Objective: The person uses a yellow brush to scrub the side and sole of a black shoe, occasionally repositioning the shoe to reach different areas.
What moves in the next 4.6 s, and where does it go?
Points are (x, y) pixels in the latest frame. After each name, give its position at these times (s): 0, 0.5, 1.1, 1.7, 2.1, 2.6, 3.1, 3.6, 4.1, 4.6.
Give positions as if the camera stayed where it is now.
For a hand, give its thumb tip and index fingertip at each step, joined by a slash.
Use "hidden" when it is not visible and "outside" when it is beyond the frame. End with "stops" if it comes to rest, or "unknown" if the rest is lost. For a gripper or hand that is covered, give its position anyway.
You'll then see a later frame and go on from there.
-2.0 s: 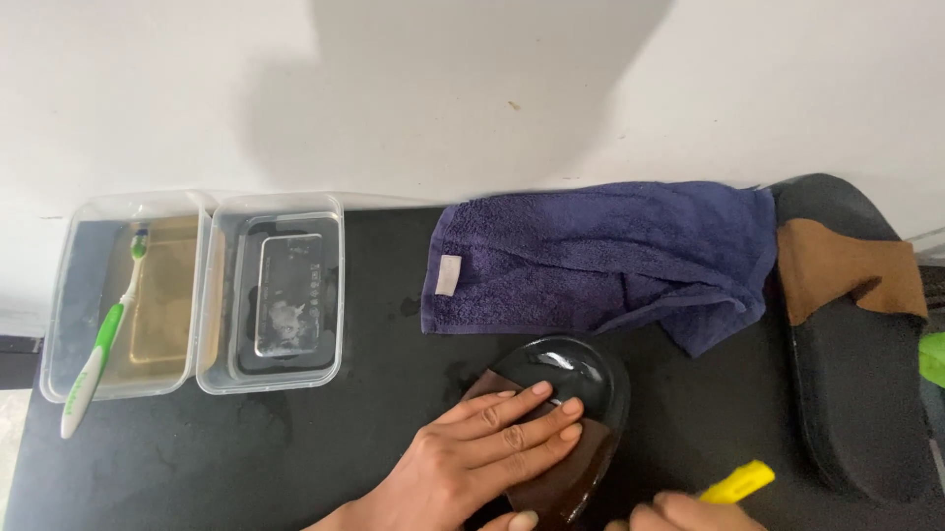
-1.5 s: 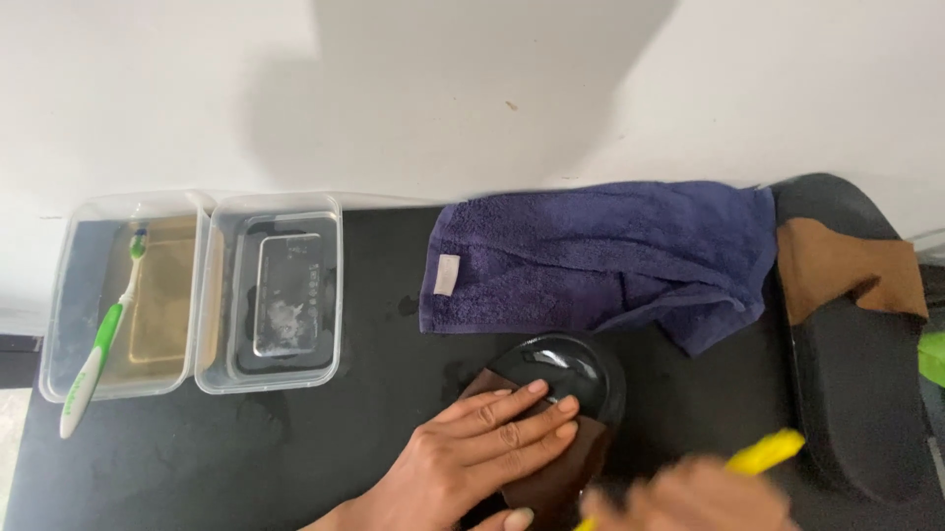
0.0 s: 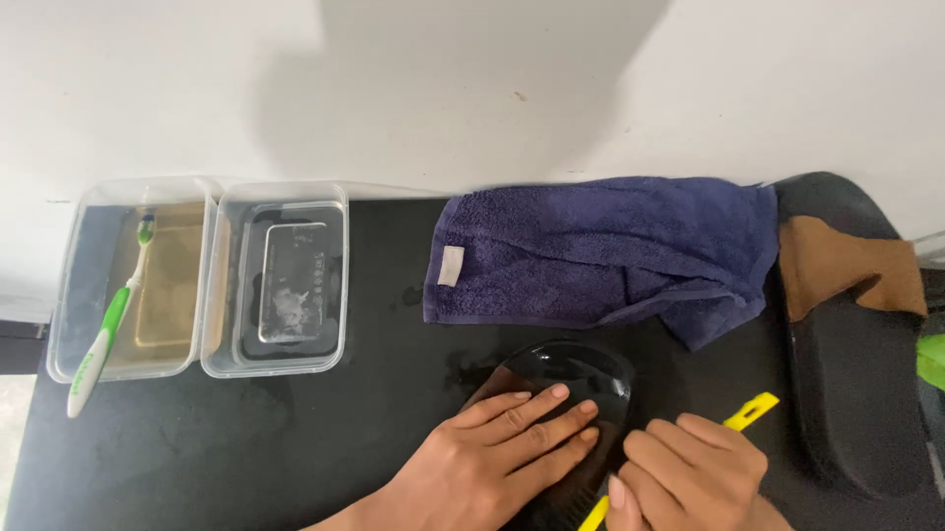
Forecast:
yellow brush: (672, 466) (675, 459) (711, 438) (707, 449) (739, 417) (726, 442) (667, 476) (652, 482) (685, 455) (738, 410)
left hand: (557, 473)/(596, 434) (557, 461)/(596, 432) (554, 467)/(596, 435) (553, 473)/(596, 435) (570, 495)/(597, 433) (560, 485)/(595, 434) (560, 482)/(594, 431) (565, 488)/(590, 435) (566, 493)/(590, 433) (580, 516)/(595, 434)
right hand: (620, 470)/(652, 497) (618, 466)/(668, 507) (657, 438)/(682, 470) (647, 452)/(674, 472) (682, 408)/(713, 446) (661, 442)/(697, 479) (599, 485)/(637, 518) (583, 493)/(617, 522) (632, 447)/(661, 476) (699, 386)/(719, 431)

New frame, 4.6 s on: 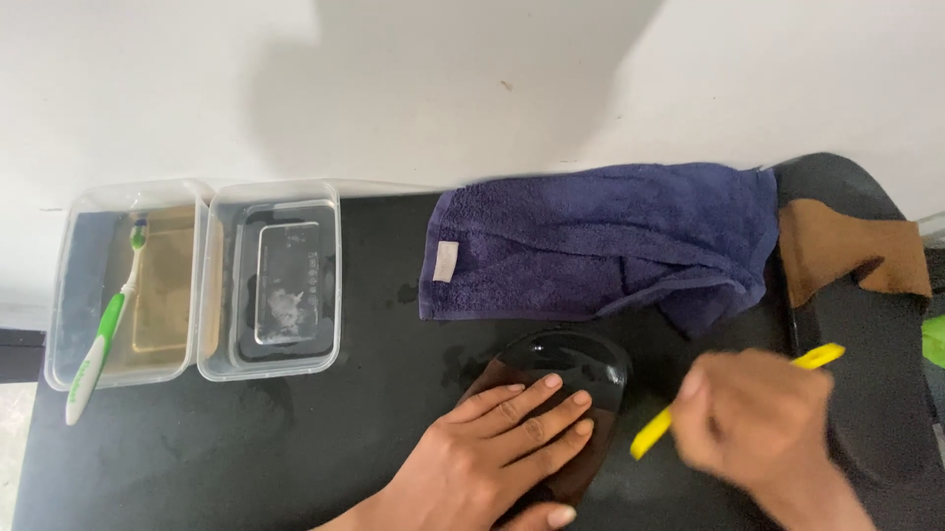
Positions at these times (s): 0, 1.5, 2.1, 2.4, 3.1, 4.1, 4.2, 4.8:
yellow brush: (735, 398) (671, 446) (706, 415) (666, 458) (663, 472) (666, 465) (699, 439) (667, 478)
left hand: (576, 509)/(590, 426) (580, 500)/(602, 437) (577, 505)/(588, 434) (557, 488)/(586, 432) stops
right hand: (696, 375)/(717, 419) (619, 450)/(668, 493) (658, 388)/(678, 432) (612, 458)/(649, 493) (601, 473)/(643, 516) (618, 467)/(661, 501) (658, 428)/(691, 470) (600, 494)/(647, 514)

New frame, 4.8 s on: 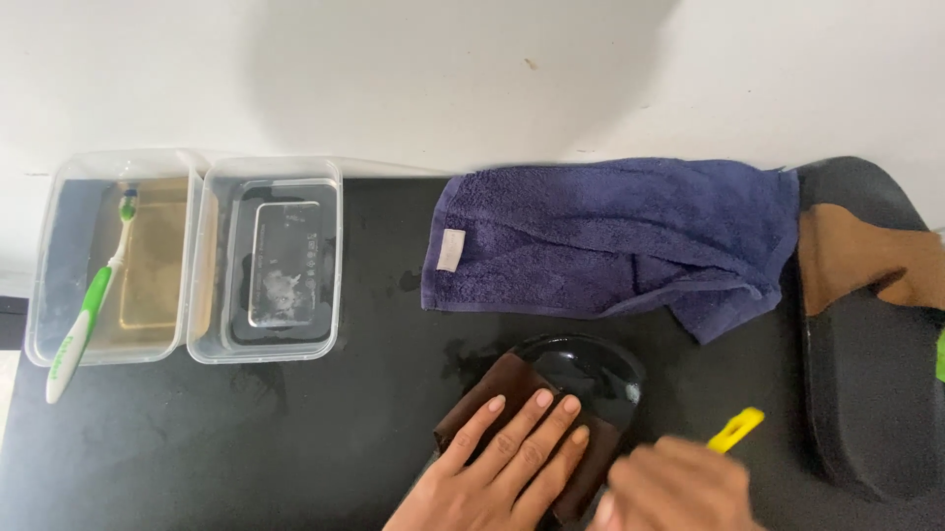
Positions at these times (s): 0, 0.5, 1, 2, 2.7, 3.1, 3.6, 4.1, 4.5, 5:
yellow brush: (672, 487) (669, 490) (697, 473) (710, 445) (694, 421) (727, 403) (753, 434) (722, 383) (682, 395) (697, 392)
black slide sandal with dark brown strap: (515, 448) (515, 447) (514, 447) (515, 449) (516, 454) (517, 453) (517, 458) (549, 498) (539, 492) (526, 495)
left hand: (559, 488)/(585, 427) (559, 490)/(585, 425) (551, 484)/(582, 425) (551, 483)/(586, 426) (561, 498)/(584, 436) (563, 496)/(577, 441) (554, 484)/(580, 446) outside/(612, 513) outside/(607, 512) outside/(607, 524)
right hand: (602, 500)/(648, 521) (619, 478)/outside (648, 467)/(663, 518) (655, 424)/(691, 476) (633, 405)/(673, 457) (655, 376)/(686, 424) (692, 407)/(702, 436) (671, 382)/(653, 344) (616, 422)/(598, 425) (620, 410)/(607, 421)

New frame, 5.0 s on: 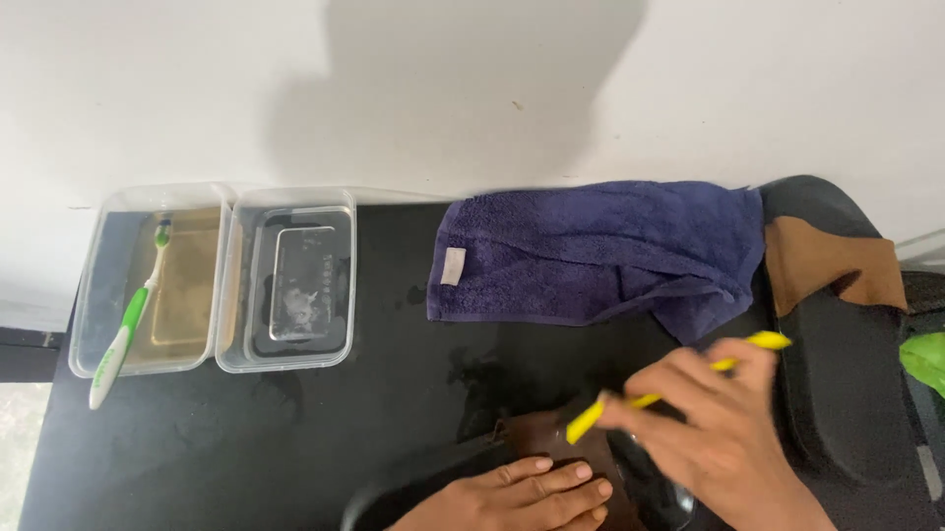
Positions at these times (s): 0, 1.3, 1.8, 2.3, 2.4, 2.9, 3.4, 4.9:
yellow brush: (676, 382) (646, 416) (671, 376) (705, 371) (696, 373) (669, 390) (641, 398) (635, 402)
black slide sandal with dark brown strap: (529, 488) hidden (536, 471) (534, 474) (532, 482) (524, 483) (533, 473) (526, 480)
right hand: (610, 403)/(598, 413) (594, 433)/(590, 446) (600, 388)/(603, 384) (625, 377)/(629, 379) (615, 383)/(623, 382) (589, 409)/(600, 427) (584, 422)/(598, 432) (583, 419)/(603, 437)

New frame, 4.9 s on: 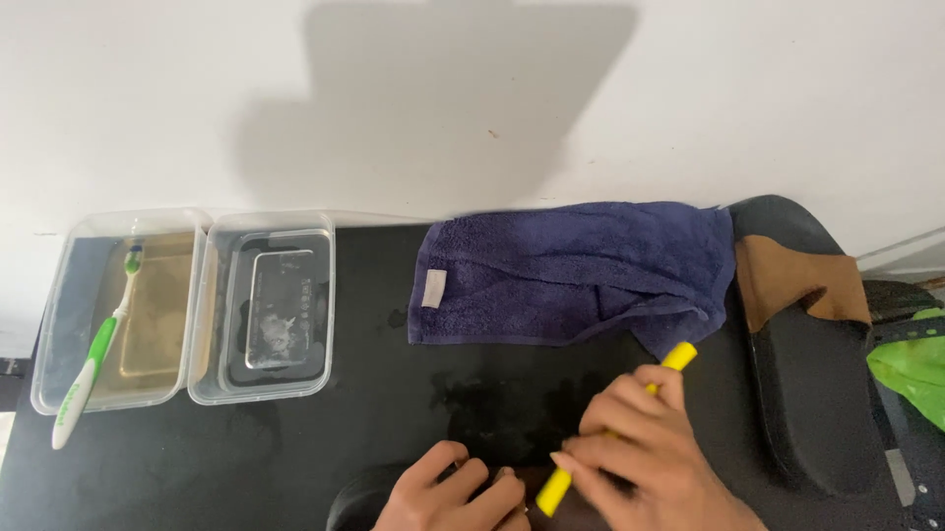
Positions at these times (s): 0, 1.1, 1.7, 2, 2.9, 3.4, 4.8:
yellow brush: (616, 425) (712, 415) (685, 385) (712, 394) (661, 420) (688, 391) (700, 386)
black slide sandal with dark brown strap: (509, 507) (532, 516) (546, 490) (528, 476) (504, 426) (503, 436) (537, 485)
left hand: (522, 485)/(504, 515) (560, 503)/(541, 464) (554, 479)/(559, 472) (521, 448)/(528, 444) (552, 489)/(553, 451) (551, 508)/(550, 474) (556, 480)/(558, 463)
right hand: (565, 444)/(584, 461) (648, 399)/(683, 451) (632, 394)/(613, 358) (628, 412)/(630, 392) (596, 442)/(595, 443) (594, 403)/(605, 414) (602, 409)/(619, 410)

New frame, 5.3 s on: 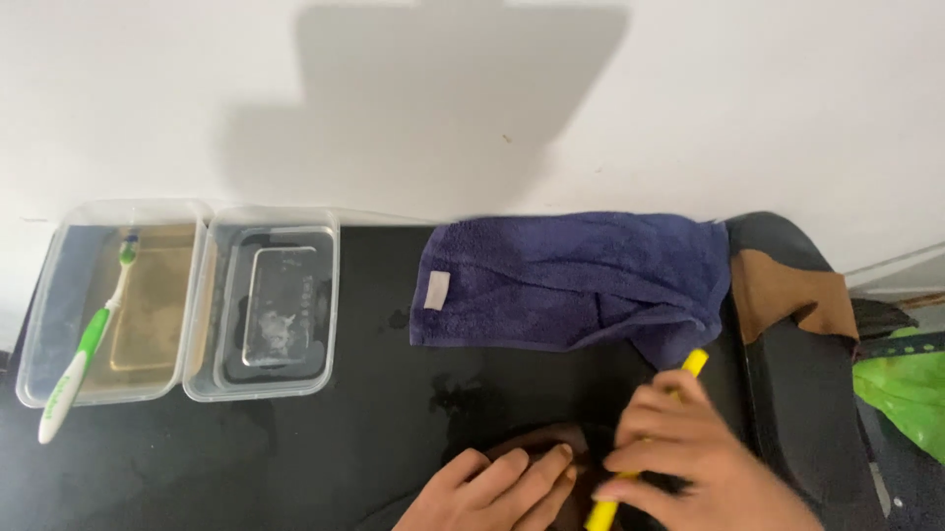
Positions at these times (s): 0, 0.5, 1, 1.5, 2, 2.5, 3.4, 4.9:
yellow brush: (645, 441) (688, 398) (709, 421) (721, 400) (687, 405) (691, 416) (661, 428) (634, 434)
black slide sandal with dark brown strap: (534, 491) (531, 496) (532, 497) (545, 493) (544, 495) (544, 496) (507, 499) (505, 500)
left hand: (553, 498)/(573, 472) outside/(580, 503) (572, 521)/(570, 494) outside/(618, 498) outside/(599, 501) outside/(606, 494) (563, 513)/(529, 473) (566, 517)/(574, 488)
right hand: (599, 482)/(608, 469) (603, 421)/(614, 430) (604, 416)/(629, 442) (610, 420)/(627, 431) (604, 435)/(614, 447) (605, 432)/(633, 438) (609, 456)/(606, 476) (568, 446)/(575, 444)

